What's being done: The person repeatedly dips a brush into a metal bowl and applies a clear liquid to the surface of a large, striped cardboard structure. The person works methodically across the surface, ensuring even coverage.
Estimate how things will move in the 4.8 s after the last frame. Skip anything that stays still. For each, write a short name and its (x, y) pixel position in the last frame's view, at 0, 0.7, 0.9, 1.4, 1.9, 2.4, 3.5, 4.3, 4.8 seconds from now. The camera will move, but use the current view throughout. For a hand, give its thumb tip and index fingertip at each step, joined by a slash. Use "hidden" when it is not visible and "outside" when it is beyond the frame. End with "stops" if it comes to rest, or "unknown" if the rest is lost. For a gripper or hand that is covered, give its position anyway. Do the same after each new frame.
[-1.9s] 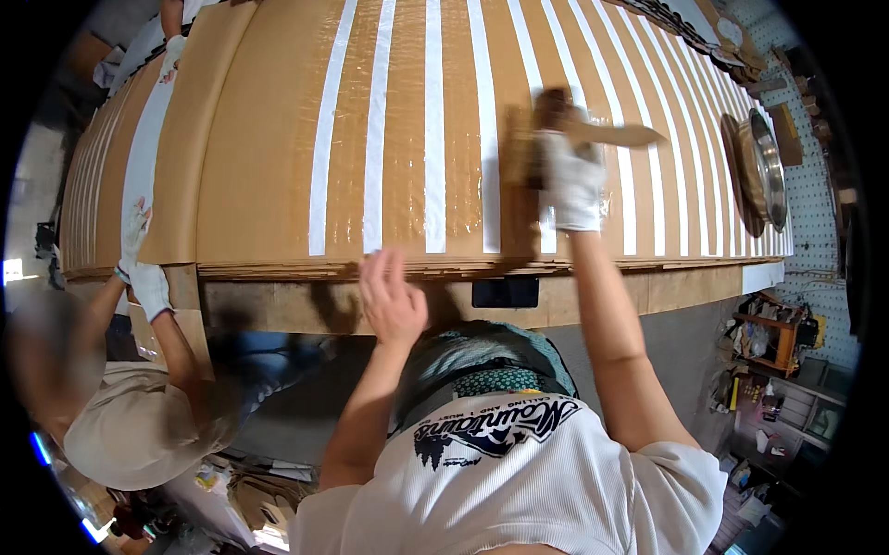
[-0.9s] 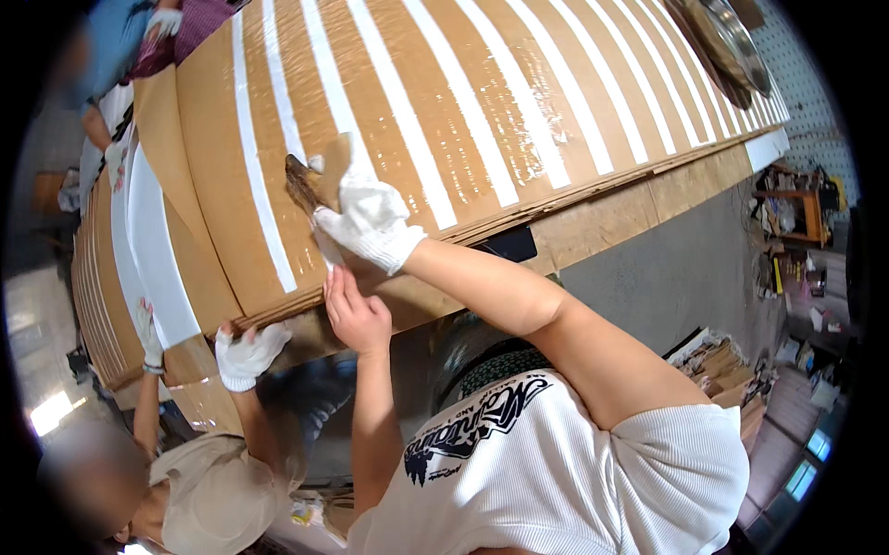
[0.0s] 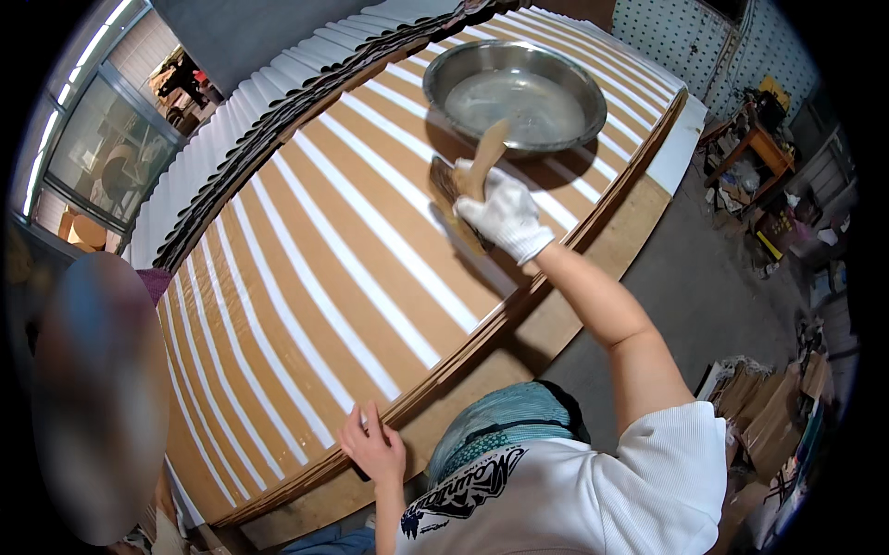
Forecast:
wide wooden brush: (463, 187) (540, 78) (551, 78) (359, 202) (266, 264) (226, 197) (314, 370) (382, 385) (395, 387)
left hand: (384, 432)/(369, 405) (405, 426)/(377, 396) (409, 421)/(379, 390) (364, 459)/(346, 430) (371, 462)/(363, 445) (393, 467)/(376, 454) (364, 461)/(352, 433) (362, 465)/(351, 434) (391, 448)/(381, 417)
right hand: (463, 199)/(468, 178) (540, 70)/(540, 71) (550, 66)/(553, 68) (366, 205)/(367, 196) (278, 265)/(277, 248) (237, 203)/(234, 186) (327, 357)/(308, 365) (397, 365)/(367, 364) (415, 361)/(384, 364)

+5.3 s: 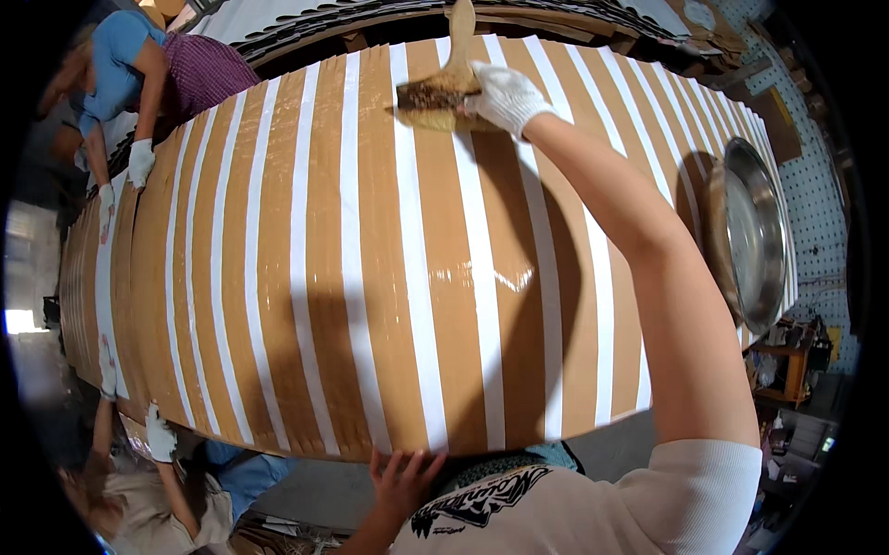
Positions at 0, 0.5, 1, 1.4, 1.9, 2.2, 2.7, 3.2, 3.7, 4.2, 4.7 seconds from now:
wide wooden brush: (447, 89) (426, 91) (507, 445) (529, 435) (516, 422) (457, 449) (469, 106) (446, 10) (413, 1) (355, 34) (257, 39)
left hand: (431, 470)/(440, 458) (429, 467)/(440, 457) (420, 464)/(441, 442) (421, 466)/(447, 445) (386, 470)/(392, 452) (361, 466)/(367, 443) (367, 474)/(371, 453) (369, 479)/(372, 456) (375, 481)/(378, 456) (382, 475)/(388, 456) (405, 483)/(403, 459)
right hand: (460, 105)/(475, 79) (452, 96)/(449, 81) (531, 436)/(508, 428) (553, 431)/(538, 423) (531, 425)/(518, 413) (483, 441)/(466, 423) (491, 120)/(509, 99) (460, 17)/(463, 5) (422, 21)/(427, 5) (365, 46)/(358, 27) (243, 36)/(255, 36)

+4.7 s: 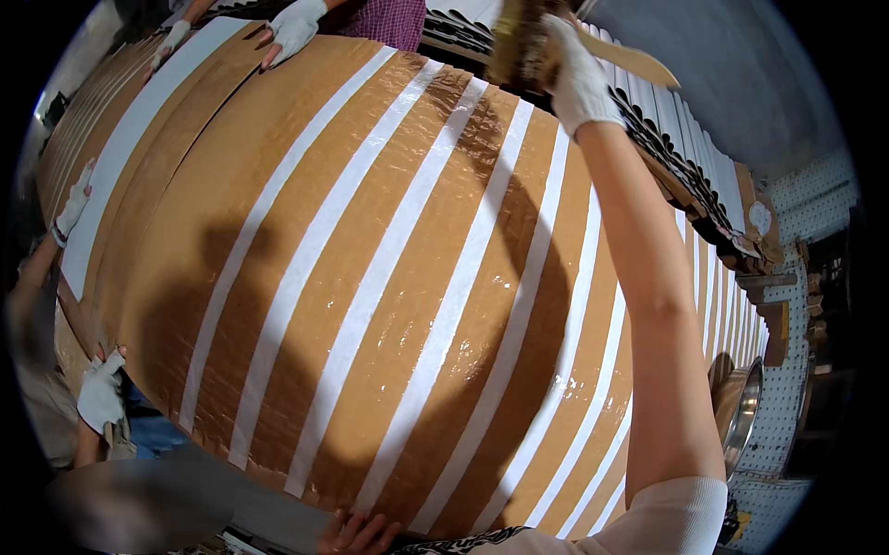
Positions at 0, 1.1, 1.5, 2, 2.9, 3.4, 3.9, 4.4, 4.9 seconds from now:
wide wooden brush: (542, 42) (416, 125) (634, 256) (456, 216) (438, 341) (590, 437) (588, 484) (353, 452) (613, 506)
left hand: (377, 544)/(393, 524) (372, 518)/(378, 504) (374, 519)/(379, 504) (373, 510)/(389, 502) (315, 497)/(314, 476) (310, 507)/(307, 489) (293, 491)/(294, 474) (297, 493)/(301, 478) (325, 514)/(328, 494)
right hand: (541, 27)/(537, 35) (417, 120)/(427, 117) (642, 248)/(639, 255) (472, 211)/(482, 205) (449, 348)/(477, 319) (594, 441)/(593, 421) (596, 482)/(592, 470) (352, 469)/(363, 449) (618, 502)/(634, 485)

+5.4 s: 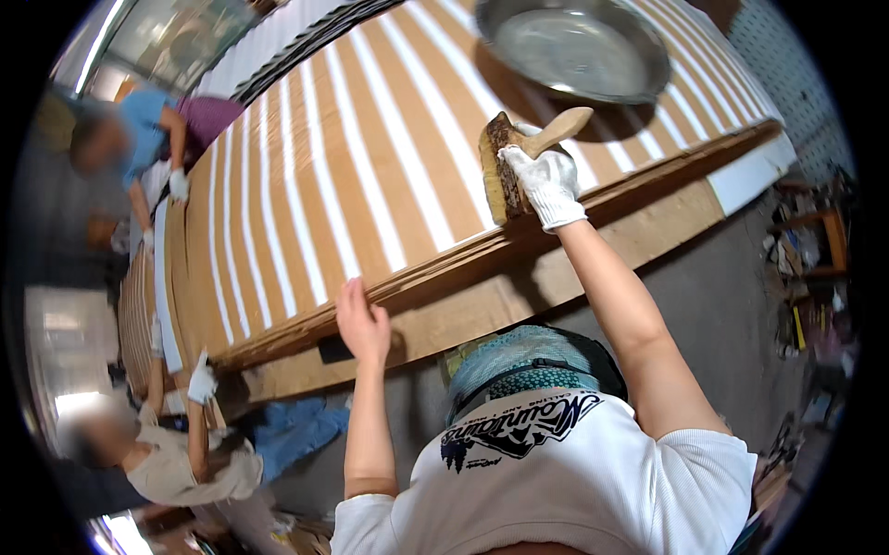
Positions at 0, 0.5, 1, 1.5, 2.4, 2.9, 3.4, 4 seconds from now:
wide wooden brush: (517, 158) (712, 262) (746, 261) (761, 192) (702, 23) (681, 30) (662, 1) (462, 67)
metal bowl: (572, 47) (572, 47) (564, 47) (631, 31) (692, 30) stops
left hand: (373, 306)/(360, 277) (536, 86)/(517, 110) (513, 96)/(511, 98) (606, 72)/(601, 73) (713, 99)/(696, 97) (704, 367)/(710, 372) (659, 448)/(673, 442) (526, 431)/(530, 440)
right hand: (504, 152)/(517, 140) (717, 253)/(717, 239) (753, 251)/(751, 245) (766, 186)/(758, 177) (705, 25)/(703, 24) (678, 11)/(673, 12) outside (452, 52)/(449, 51)

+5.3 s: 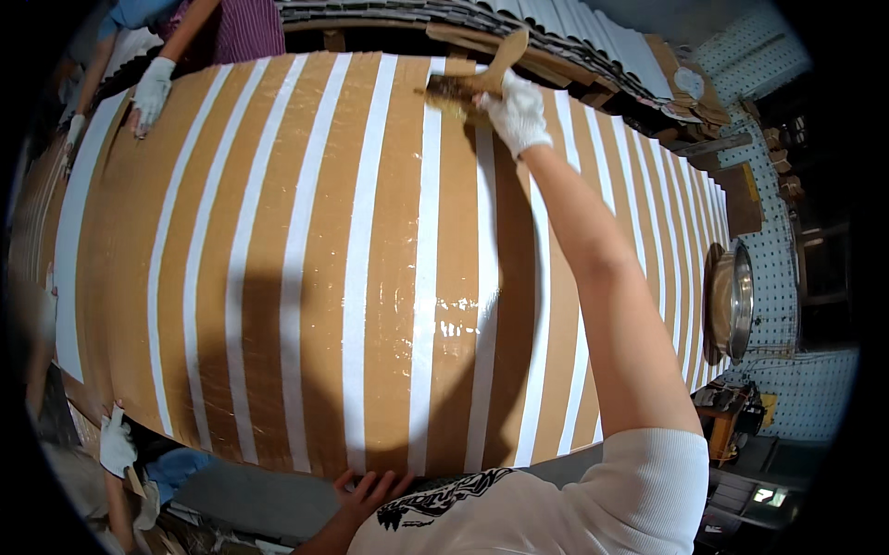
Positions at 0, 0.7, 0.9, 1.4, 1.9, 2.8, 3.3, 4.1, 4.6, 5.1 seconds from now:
wide wooden brush: (469, 85) (455, 448) (449, 418) (483, 366) (498, 460) (534, 173) (516, 92) (565, 409) (552, 438) (555, 176)
left hand: (397, 480)/(407, 472) (385, 476)/(405, 465) (384, 476)/(409, 461) (384, 476)/(419, 464) (385, 483)/(422, 471) (432, 476)/(450, 466) (433, 481)/(445, 470) (427, 475)/(454, 453) (426, 470)/(451, 449) (430, 472)/(437, 462)
right hand: (476, 98)/(486, 80) (465, 437)/(442, 427) (465, 427)/(446, 409) (498, 387)/(485, 368) (510, 456)/(499, 438) (546, 188)/(561, 172) (533, 109)/(535, 92) (566, 421)/(564, 401) (572, 427)/(566, 414) (571, 191)/(587, 179)

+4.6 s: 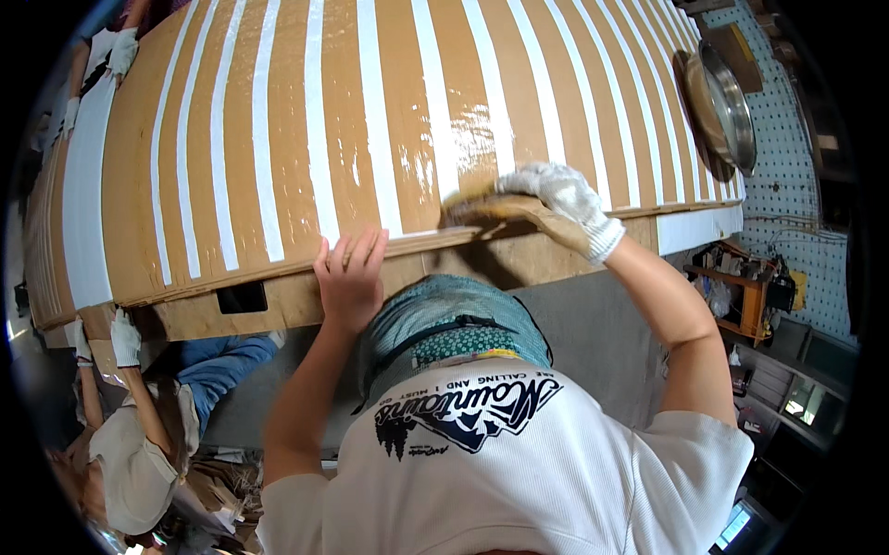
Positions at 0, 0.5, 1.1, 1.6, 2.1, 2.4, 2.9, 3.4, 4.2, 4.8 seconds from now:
wide wooden brush: (500, 208) outside outside outside outside (355, 187) (356, 251) (461, 138) (508, 81) outside
left hand: (369, 271)/(384, 233) (382, 283)/(385, 266) (391, 292)/(391, 269) (401, 293)/(399, 271) (409, 292)/(408, 270) (394, 264)/(402, 241) (303, 275)/(271, 261) (333, 240)/(267, 256) (348, 255)/(275, 256) (355, 273)/(283, 276)
right hand: (520, 189)/(509, 176) outside outside outside outside (388, 150)/(340, 143) (385, 205)/(336, 205) (488, 158)/(462, 141) (514, 92)/(510, 87) outside

